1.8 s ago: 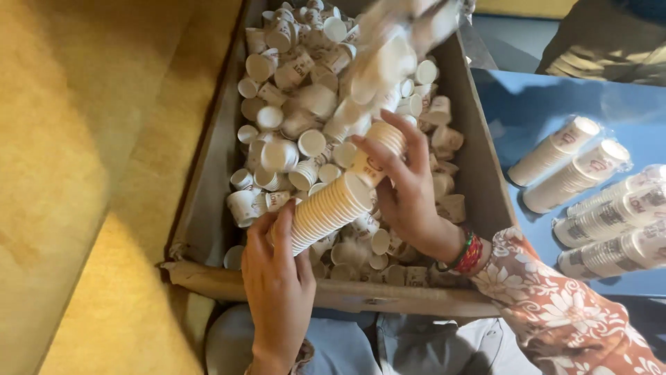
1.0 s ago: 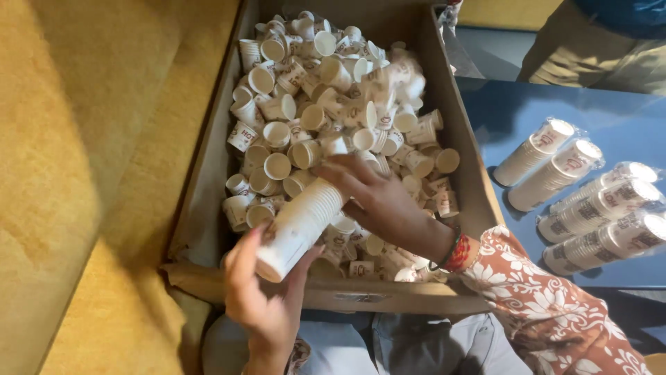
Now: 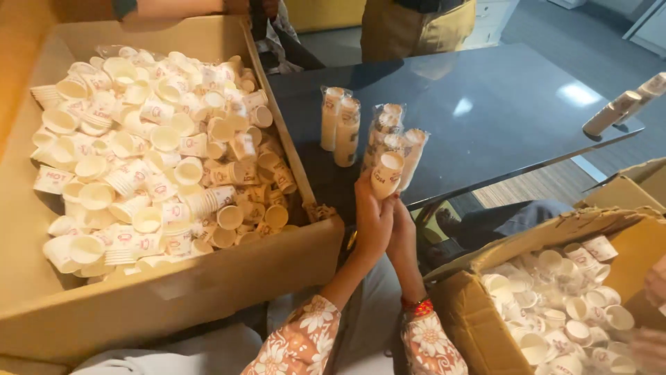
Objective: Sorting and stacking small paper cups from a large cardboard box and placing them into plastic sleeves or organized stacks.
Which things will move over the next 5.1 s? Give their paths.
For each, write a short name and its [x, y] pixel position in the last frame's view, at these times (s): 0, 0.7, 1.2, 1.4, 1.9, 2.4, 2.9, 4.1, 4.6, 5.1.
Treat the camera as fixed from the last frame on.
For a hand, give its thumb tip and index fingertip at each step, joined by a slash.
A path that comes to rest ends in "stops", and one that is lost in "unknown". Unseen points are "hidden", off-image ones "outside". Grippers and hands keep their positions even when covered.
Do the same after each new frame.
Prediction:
stack of white paper cups: [386, 177] [370, 151] [370, 153] [373, 151] [366, 163] [357, 168] stops
clear plastic sleeve: hidden hidden hidden hidden hidden hidden hidden [225, 200] [254, 263] [226, 284]
white paper cup: hidden [372, 142] [363, 113] [194, 221] hidden hidden hidden hidden hidden hidden
white paper cup: hidden hidden hidden [376, 148] [381, 110] hidden hidden hidden hidden hidden
left hand: [393, 193]/[376, 169] [377, 173]/[354, 149] [377, 175]/[357, 155] [381, 176]/[358, 155] [377, 177]/[351, 155] [385, 304]/[384, 278] [342, 325]/[347, 310] [316, 313]/[322, 305] [305, 285]/[317, 269] [270, 277]/[285, 266]
right hand: [383, 208]/[384, 196] [360, 163]/[392, 131] [348, 135]/[378, 100] [285, 182]/[302, 126] [369, 116]/[395, 91] [260, 186]/[259, 151] [304, 217]/[306, 215] [295, 194]/[288, 181] [342, 297]/[335, 283] [336, 297]/[329, 284]

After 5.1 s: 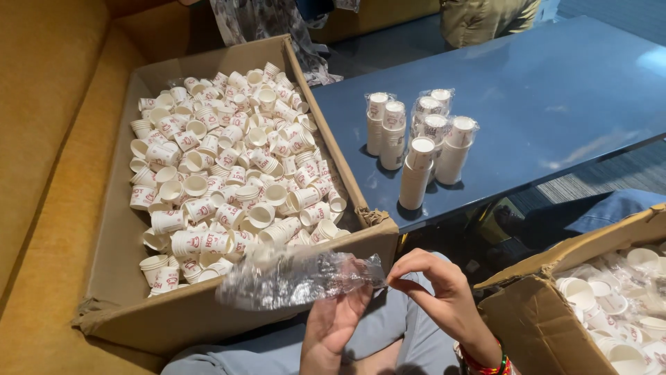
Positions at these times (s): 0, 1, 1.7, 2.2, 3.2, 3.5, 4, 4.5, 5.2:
stack of white paper cups: [416, 174] [416, 174] [416, 174] [416, 174] [453, 258] [381, 292] [338, 315] [387, 334] outside
clear plastic sleeve: [300, 279] [396, 311] [404, 224] [409, 131] [454, 259] [383, 293] [339, 307] [385, 327] outside
left hand: [336, 273]/[349, 263] [373, 273]/[368, 254] [411, 208]/[411, 189] [393, 156]/[397, 140] [407, 204]/[406, 200] [350, 272]/[349, 270] [311, 292]/[306, 294] [311, 303]/[308, 303] [350, 323]/[361, 345]
right hand: [404, 290]/[397, 277] [442, 292]/[391, 278] [447, 197]/[439, 200] [424, 155]/[424, 157] [414, 222]/[422, 211] [382, 259]/[368, 272] [355, 291]/[347, 307] [389, 260]/[378, 279] [385, 293]/[375, 310]

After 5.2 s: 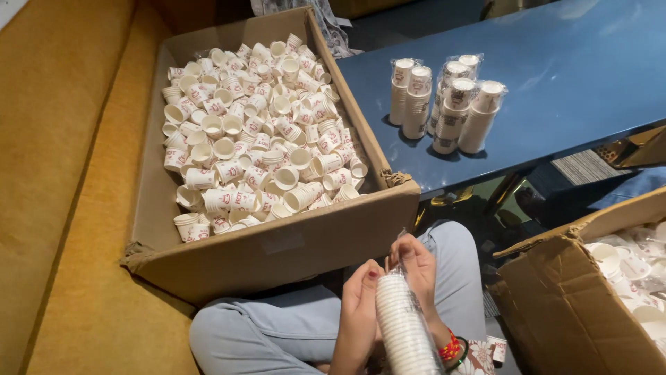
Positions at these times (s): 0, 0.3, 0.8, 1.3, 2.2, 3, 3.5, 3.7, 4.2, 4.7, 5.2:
stack of white paper cups: [406, 328] [349, 333] [379, 326] [399, 342] [408, 297] [472, 115] stops
clear plastic sleeve: [408, 326] [355, 326] [380, 326] [400, 342] [408, 297] [472, 115] stops
stack of white paper cups: hidden hidden hidden hidden hidden hidden hidden hidden [248, 190] [249, 181] [257, 163]
left hand: [373, 269]/[383, 290] [355, 261]/[371, 275] [340, 263]/[354, 284] [392, 277]/[391, 276] [319, 263]/[330, 246] [181, 295]/[195, 288] [238, 196]/[237, 186] [243, 193]/[239, 185] [268, 199]/[227, 177] [266, 187]/[232, 165] [269, 184]/[234, 142]
right hand: [406, 244]/[396, 260] [434, 232]/[416, 234] [379, 263]/[372, 248] [394, 251]/[385, 244] [334, 294]/[352, 266] [460, 163]/[476, 153] [316, 184]/[308, 194] [316, 199]/[314, 198] [258, 185]/[241, 185] [308, 180]/[288, 161] [264, 134]/[265, 156]

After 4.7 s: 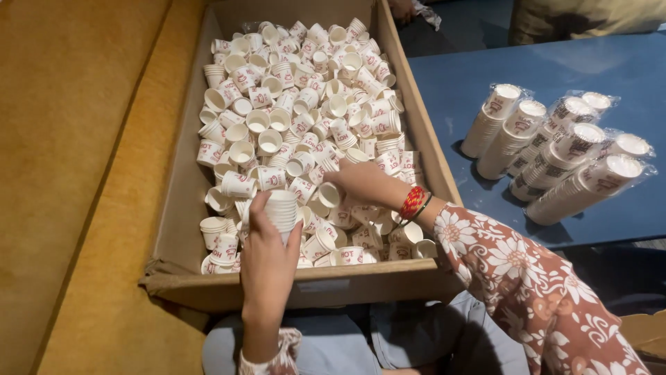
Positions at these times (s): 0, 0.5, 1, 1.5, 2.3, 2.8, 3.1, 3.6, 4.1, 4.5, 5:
stack of white paper cups: [280, 214] [294, 194] [295, 193] [299, 198] [296, 196] [289, 189] [291, 191] [267, 188] [287, 187] [286, 195] [457, 190]
left hand: [299, 223]/[264, 191] [304, 220]/[272, 167] [305, 219]/[267, 159] [308, 234]/[276, 166] [301, 233]/[271, 168] [295, 224]/[256, 163] [294, 225]/[260, 165] [259, 226]/[245, 184] [262, 228]/[259, 186] [258, 223]/[259, 185] [340, 190]/[376, 179]
right hand: [345, 211]/[325, 184] [311, 163]/[304, 183] [321, 142]/[307, 158] [312, 160]/[287, 153] [313, 148]/[313, 158] [325, 139]/[314, 148] [315, 226]/[312, 186] [320, 155]/[316, 143] [310, 165]/[310, 159] [312, 166]/[311, 164] [435, 237]/[452, 191]

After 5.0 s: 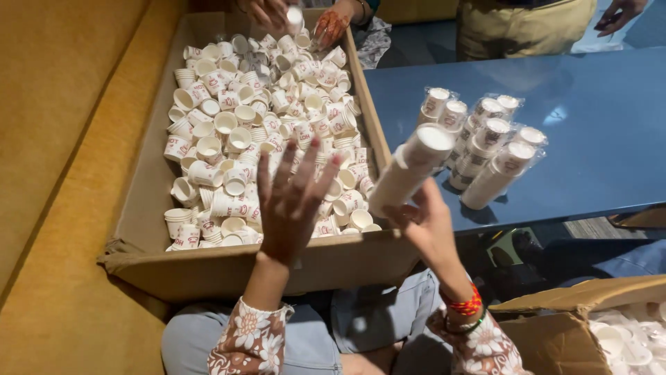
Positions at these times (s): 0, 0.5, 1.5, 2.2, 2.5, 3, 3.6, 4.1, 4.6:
stack of white paper cups: [409, 172] [462, 188] [467, 174] stops
clear plastic sleeve: hidden hidden hidden [350, 196] [364, 149] [407, 263] [405, 259] [392, 324] [454, 354]
left hand: [307, 169]/[335, 155] [299, 235]/[297, 203] [314, 211]/[301, 187] [317, 212]/[303, 191] [312, 200]/[292, 167] [404, 260]/[413, 240] [378, 287]/[413, 254] [419, 280]/[437, 282] [454, 318]/[456, 314]
right hand: [391, 211]/[403, 171] [445, 216]/[466, 198] [403, 208]/[399, 202] [352, 175]/[344, 177] [370, 167]/[372, 148] [433, 273]/[432, 243] [436, 274]/[440, 272] [471, 271]/[464, 273] [465, 308]/[466, 310]

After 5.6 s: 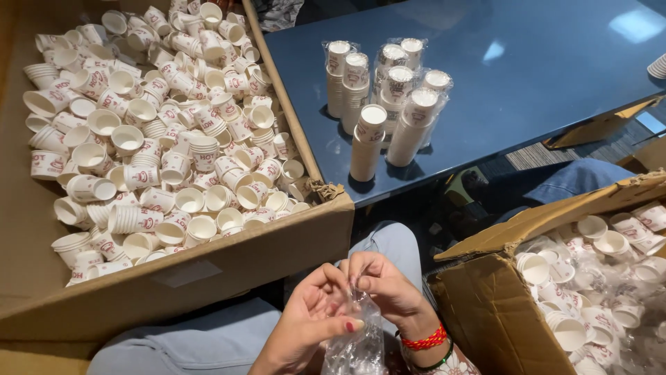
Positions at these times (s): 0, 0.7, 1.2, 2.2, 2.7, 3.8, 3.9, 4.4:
stack of white paper cups: [367, 143] [367, 143] [367, 143] [367, 143] [403, 170] [290, 354] [288, 351] [295, 311]
clear plastic sleeve: [354, 339] [351, 321] [361, 150] [365, 131] [406, 172] [308, 347] [310, 344] [322, 300]
left hand: [352, 322]/[341, 292] [341, 272]/[346, 274] [367, 132]/[366, 128] [349, 143]/[357, 136] [365, 155]/[362, 151] [341, 272]/[346, 268] [320, 263]/[322, 256] [341, 321]/[310, 257]
right hand: [362, 281]/[359, 285] [364, 257]/[363, 264] [403, 140]/[402, 142] [378, 165]/[382, 166] [389, 181]/[386, 175] [357, 271]/[360, 267] [366, 267]/[371, 264] [381, 268]/[384, 262]

